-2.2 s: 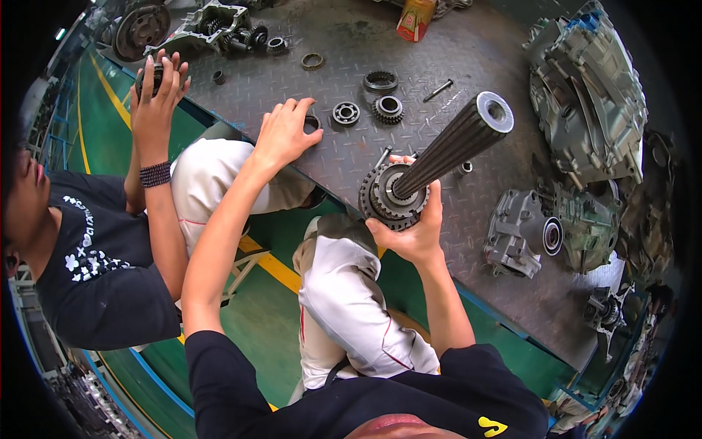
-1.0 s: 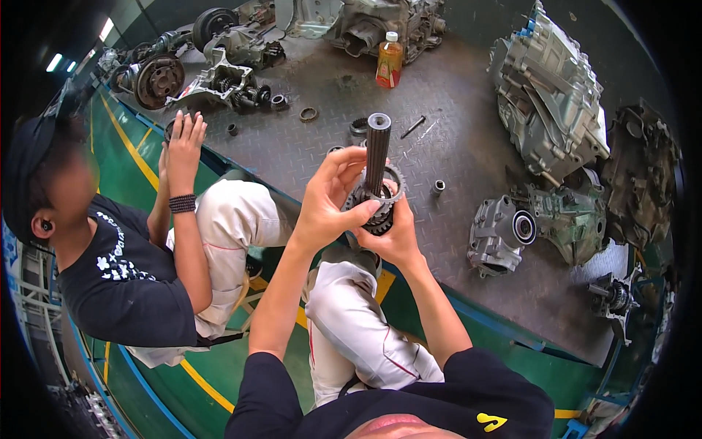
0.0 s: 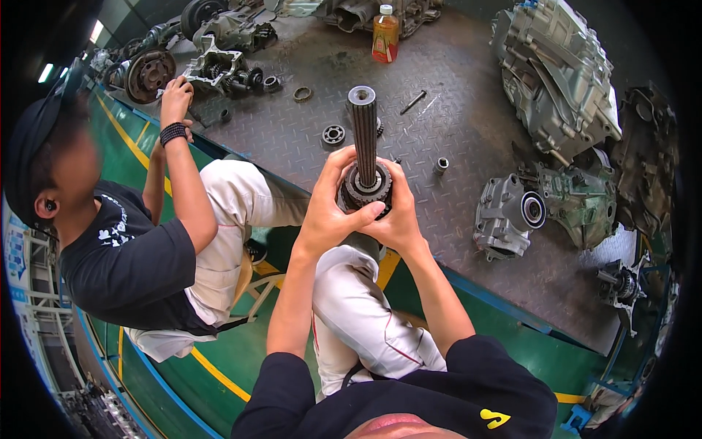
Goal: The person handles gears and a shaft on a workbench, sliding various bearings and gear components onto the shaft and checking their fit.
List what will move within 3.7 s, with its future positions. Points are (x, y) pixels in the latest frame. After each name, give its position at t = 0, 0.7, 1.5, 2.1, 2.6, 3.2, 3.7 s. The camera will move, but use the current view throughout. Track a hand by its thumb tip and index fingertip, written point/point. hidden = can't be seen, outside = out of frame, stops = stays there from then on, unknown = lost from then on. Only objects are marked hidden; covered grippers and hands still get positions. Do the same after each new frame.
splined transmission shaft with gears: (366, 167) (356, 163) (383, 151) (383, 140) (381, 125) (384, 136) (381, 132)
wide synchronizer sleeve ring: (357, 103) (357, 103) (365, 99) (367, 61) (378, 151) (378, 162) (374, 161)
left hand: (381, 210)/(359, 147) (383, 215)/(356, 158) (392, 209)/(367, 155) (395, 197)/(370, 148) (395, 187)/(365, 146) (395, 198)/(368, 151) (393, 197)/(368, 151)
right hand: (350, 213)/(375, 158) (385, 221)/(396, 148) (358, 108)/(376, 91) (381, 92)/(370, 21) (381, 166)/(383, 118) (384, 181)/(377, 128) (385, 184)/(373, 128)

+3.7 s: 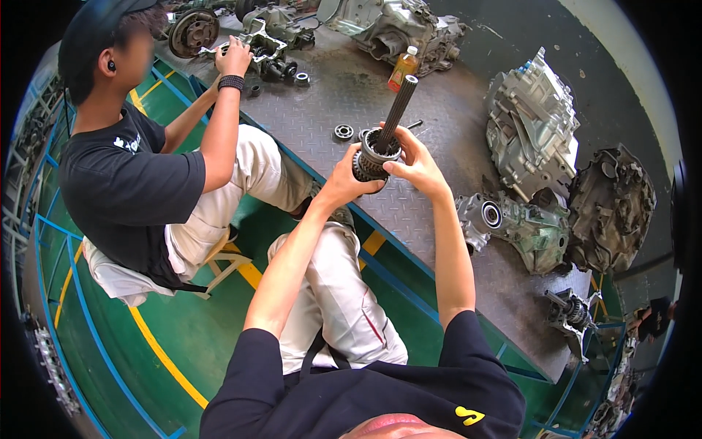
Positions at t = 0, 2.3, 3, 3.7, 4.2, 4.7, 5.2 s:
right hand: (382, 167)/(382, 128) (380, 173)/(391, 131) (372, 180)/(396, 139) (409, 78)/(385, 73) (394, 67)/(365, 76) (391, 70)/(362, 77) (389, 71)/(363, 81)

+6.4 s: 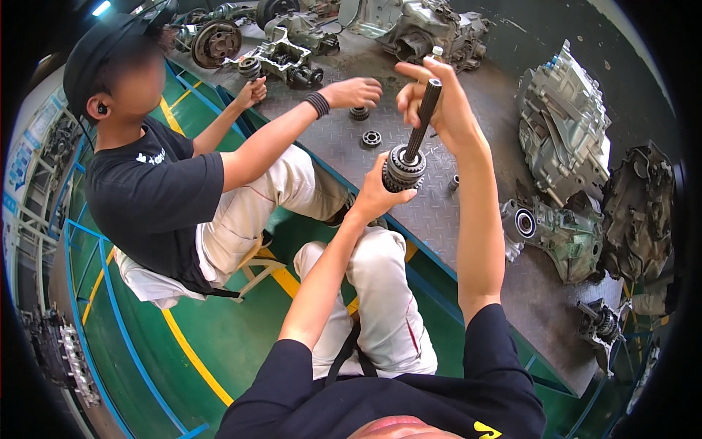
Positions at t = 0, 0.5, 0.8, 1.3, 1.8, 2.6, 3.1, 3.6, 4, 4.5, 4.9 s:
splined transmission shaft with gears: (412, 148) (410, 149) (409, 149) (411, 149) (417, 147) (421, 148) (425, 143) (426, 143) (428, 141) (430, 140) (440, 141)
small toothed gear: hidden (397, 136) (396, 136) (403, 120) (439, 55) (428, 106) (414, 153) (418, 154) (421, 152) (424, 150) (436, 144)
left hand: (414, 192)/(400, 154) (412, 192)/(399, 155) (412, 193)/(399, 156) (413, 194)/(399, 155) (416, 192)/(400, 153) (418, 192)/(403, 153) (419, 194)/(402, 153) (421, 192)/(403, 152) (419, 191)/(404, 149) (423, 188)/(407, 147) (431, 188)/(413, 151)
right hand: (427, 62)/(398, 72) (399, 145)/(399, 127) (396, 143)/(402, 130) (398, 121)/(410, 113) (451, 51)/(441, 41) (429, 110)/(429, 89) (416, 160)/(417, 141) (409, 156)/(433, 143) (397, 178)/(433, 135) (399, 171)/(426, 128) (414, 162)/(429, 124)

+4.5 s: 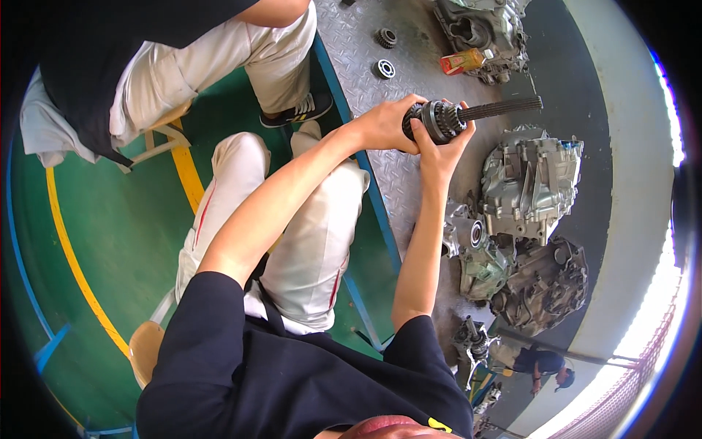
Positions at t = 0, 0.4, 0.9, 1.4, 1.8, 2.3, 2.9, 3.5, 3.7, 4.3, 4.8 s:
wide synchronizer sleeve ring: hidden hidden hidden hidden hidden hidden (445, 123) (462, 124) (481, 120) (568, 108) (601, 140)
small toothed gear: (448, 121) (461, 124) (458, 123) (465, 123) (468, 121) (459, 123) (458, 122) (475, 122) (496, 118) (582, 109) (615, 143)
right hand: (413, 121)/(460, 104) (429, 123)/(466, 105) (428, 134)/(462, 100) (437, 130)/(466, 100) (439, 129)/(464, 99) (426, 137)/(461, 100) (425, 133)/(474, 101) (439, 128)/(485, 103) (457, 122)/(504, 98) (552, 97)/(580, 95) (594, 127)/(608, 128)

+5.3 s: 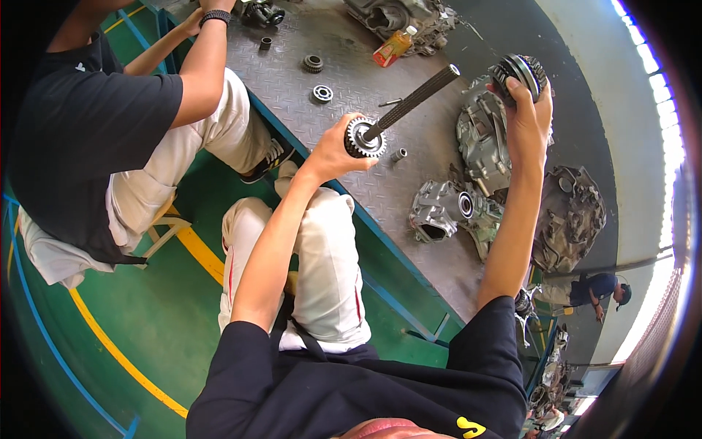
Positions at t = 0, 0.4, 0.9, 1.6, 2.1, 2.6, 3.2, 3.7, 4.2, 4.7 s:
wide synchronizer sleeve ring: (520, 79) (509, 90) (509, 95) (507, 94) (499, 91) (496, 84) (497, 91) (507, 93) (499, 95) (499, 97)
small toothed gear: (532, 72) (521, 84) (521, 88) (520, 88) (511, 84) (510, 79) (511, 86) (521, 88) (513, 91) (513, 93)
left hand: (375, 161)/(363, 116) (374, 160)/(364, 116) (374, 160)/(364, 116) (373, 157)/(367, 118) (373, 160)/(362, 116) (367, 160)/(369, 131) (370, 176)/(379, 158) (369, 161)/(359, 118) stops
right hand: (511, 76)/(515, 64) (506, 86)/(505, 74) (505, 91)/(506, 78) (500, 93)/(503, 79) (490, 91)/(495, 76) (487, 85)/(495, 69) (489, 90)/(498, 74) (498, 92)/(505, 75) (491, 94)/(500, 78) (491, 98)/(501, 80)

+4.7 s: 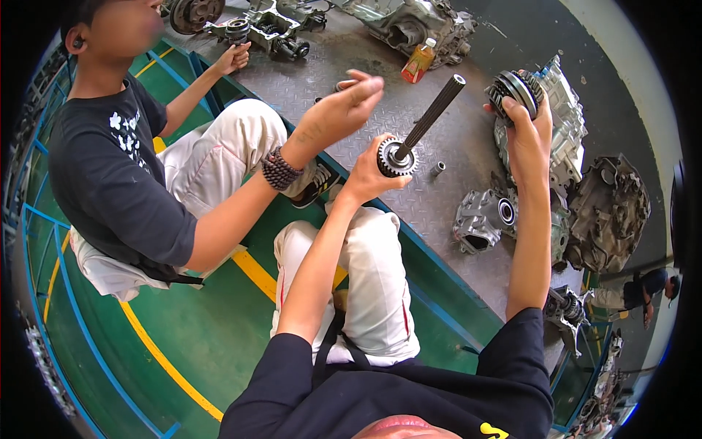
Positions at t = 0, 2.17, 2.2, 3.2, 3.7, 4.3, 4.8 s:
splined transmission shaft with gears: (415, 136) (389, 134) (390, 133) (420, 136) (423, 135) (427, 131) (428, 129)
wide synchronizer sleeve ring: (516, 95) hidden hidden (472, 76) (463, 80) (416, 142) (414, 140)
small toothed gear: (528, 88) hidden hidden (486, 68) (475, 70) (427, 133) (425, 131)
right hand: (506, 98)/(515, 77) (490, 102)/(497, 88) (491, 97)/(498, 83) (449, 80)/(482, 48) (445, 94)/(468, 48) (402, 162)/(429, 113) (421, 129)/(429, 104)

